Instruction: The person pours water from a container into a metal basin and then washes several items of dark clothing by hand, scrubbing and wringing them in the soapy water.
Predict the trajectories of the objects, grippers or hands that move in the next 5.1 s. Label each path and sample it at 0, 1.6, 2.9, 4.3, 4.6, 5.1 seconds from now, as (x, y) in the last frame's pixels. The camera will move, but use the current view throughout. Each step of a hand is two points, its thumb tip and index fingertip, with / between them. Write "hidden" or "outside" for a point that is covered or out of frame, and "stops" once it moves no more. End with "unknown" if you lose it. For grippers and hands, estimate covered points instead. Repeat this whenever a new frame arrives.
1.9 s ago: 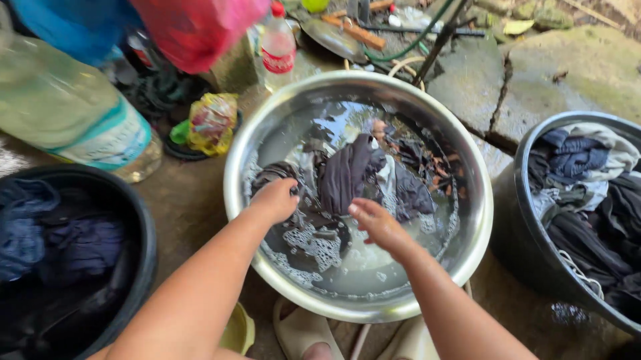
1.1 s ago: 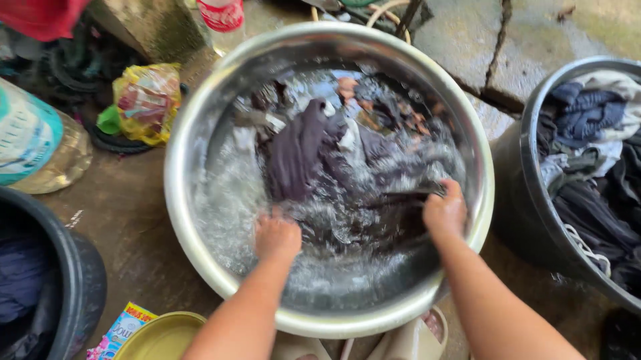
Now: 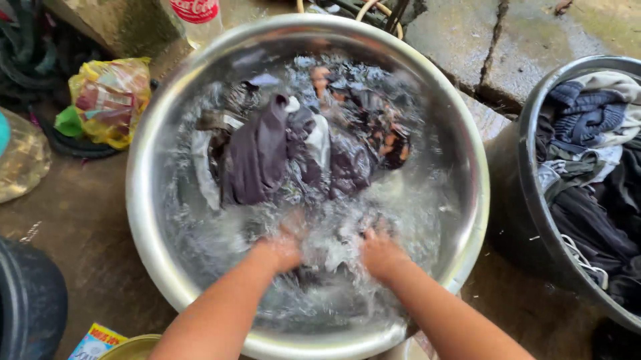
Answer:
dark olive garment: (325, 262) (441, 133) (396, 212) outside stops
dark purple pants: (285, 152) (285, 152) (285, 152) (285, 152) (296, 154) (335, 236)
left hand: (316, 247)/(310, 222) (426, 154)/(417, 108) (389, 178)/(395, 189) (168, 180)/(156, 161) (280, 200)/(266, 160) (323, 253)/(318, 248)
right hand: (357, 255)/(356, 225) (514, 222)/(532, 198) (469, 208)/(441, 190) (313, 245)/(317, 234) (340, 241)/(351, 219) (352, 260)/(329, 223)

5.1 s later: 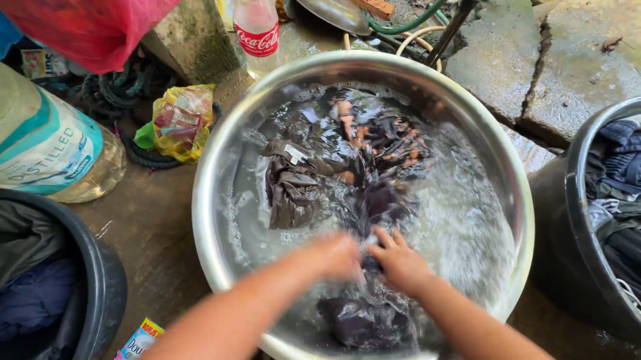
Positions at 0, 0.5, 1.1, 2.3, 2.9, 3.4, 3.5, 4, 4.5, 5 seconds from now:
brown shorts with white pockets: (293, 182) (319, 227) (352, 261) (368, 188) (376, 178) (369, 235) (367, 277) (460, 252) (423, 246) (375, 215)
dark purple pants: (371, 260) (335, 141) stops
left hand: (353, 276)/(347, 270) (337, 287)/(347, 278) (298, 213)/(303, 209) (334, 258)/(331, 234) (332, 239)/(331, 219) (347, 294)/(333, 286) (335, 265)/(326, 263) (327, 130)/(325, 141) (372, 204)/(372, 182) (363, 236)/(359, 208)
right hand: (381, 285)/(360, 246) (365, 225)/(346, 201) (416, 257)/(420, 246) (379, 227)/(405, 195) (403, 254)/(407, 221) (404, 322)/(390, 309) (431, 312)/(405, 288) outside (505, 215)/(517, 212) (386, 262)/(396, 228)

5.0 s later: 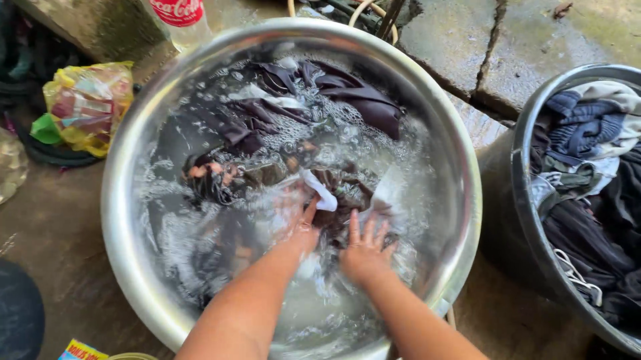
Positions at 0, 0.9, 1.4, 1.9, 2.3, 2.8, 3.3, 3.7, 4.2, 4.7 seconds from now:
brown shorts with white pockets: (335, 200) (344, 239) (401, 245) (449, 202) (398, 227) (392, 216) (373, 226) (348, 212) outside outside
left hand: (324, 222)/(319, 193) (172, 220)/(207, 197) unknown
right hand: (347, 248)/(356, 212) (551, 189)/(541, 145) unknown

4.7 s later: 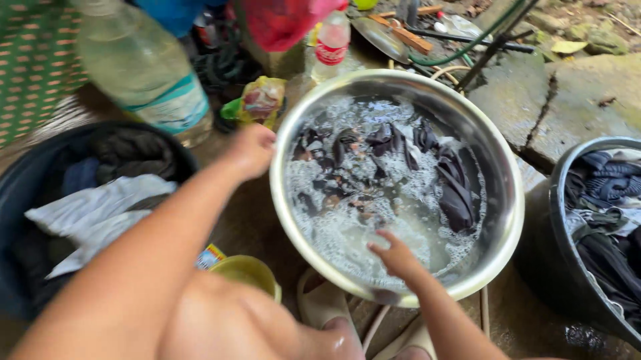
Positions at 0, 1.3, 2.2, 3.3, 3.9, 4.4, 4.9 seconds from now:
black garment with orange spots: (340, 180) (394, 224) (373, 192) outside (493, 189) (518, 193) (474, 196)
left hand: (276, 151)/(273, 142) (375, 233)/(370, 215) (357, 256)/(355, 243) (498, 223)/(454, 156) (503, 154)/(494, 131) (415, 166)/(432, 192) (435, 128)/(436, 126)
right hand: (371, 248)/(379, 236) (380, 244)/(394, 213) (414, 275)/(402, 251) outside (389, 233)/(432, 196) (549, 176)/(565, 158) (484, 251)/(465, 203)

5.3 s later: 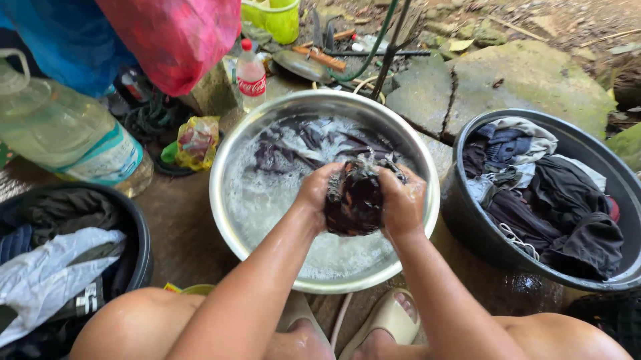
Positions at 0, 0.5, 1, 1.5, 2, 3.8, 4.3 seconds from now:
black garment with orange spots: (356, 198) (346, 192) (124, 167) (101, 236) stops
dark purple pants: (316, 145) (316, 145) (316, 145) (316, 145) (316, 145) (354, 143) (365, 20)
left hand: (340, 163)/(355, 170) (347, 159)/(355, 168) (75, 131)/(77, 137) (205, 191)/(199, 180) (284, 168)/(260, 154) (314, 90)/(306, 91) (302, 44)/(293, 46)
right hand: (380, 170)/(377, 166) (360, 175)/(365, 171) (337, 208)/(342, 210) (335, 239)/(337, 236) (365, 230)/(372, 220) (493, 81)/(507, 74) (516, 35)/(527, 26)

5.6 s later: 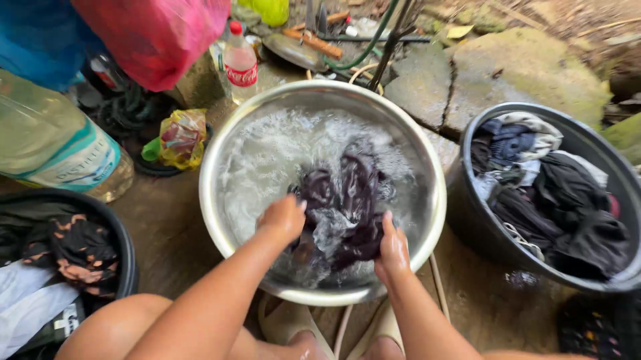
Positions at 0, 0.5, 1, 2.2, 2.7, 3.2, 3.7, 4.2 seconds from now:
dark purple pants: (343, 212) (420, 87) (621, 87) (357, 153) (348, 153) (362, 189) (374, 178) (333, 211)
left hand: (305, 206)/(296, 209) (417, 179)/(350, 21) (429, 109)/(411, 112) (304, 153)/(363, 148) (317, 96)/(319, 82) (377, 150)/(392, 167) (358, 137)/(369, 151) (322, 187)/(303, 182)
right hand: (381, 215)/(370, 218) outside outside (416, 134)/(408, 121) (428, 207)/(392, 168) (391, 156)/(393, 153) (408, 140)/(406, 143) (343, 213)/(371, 193)

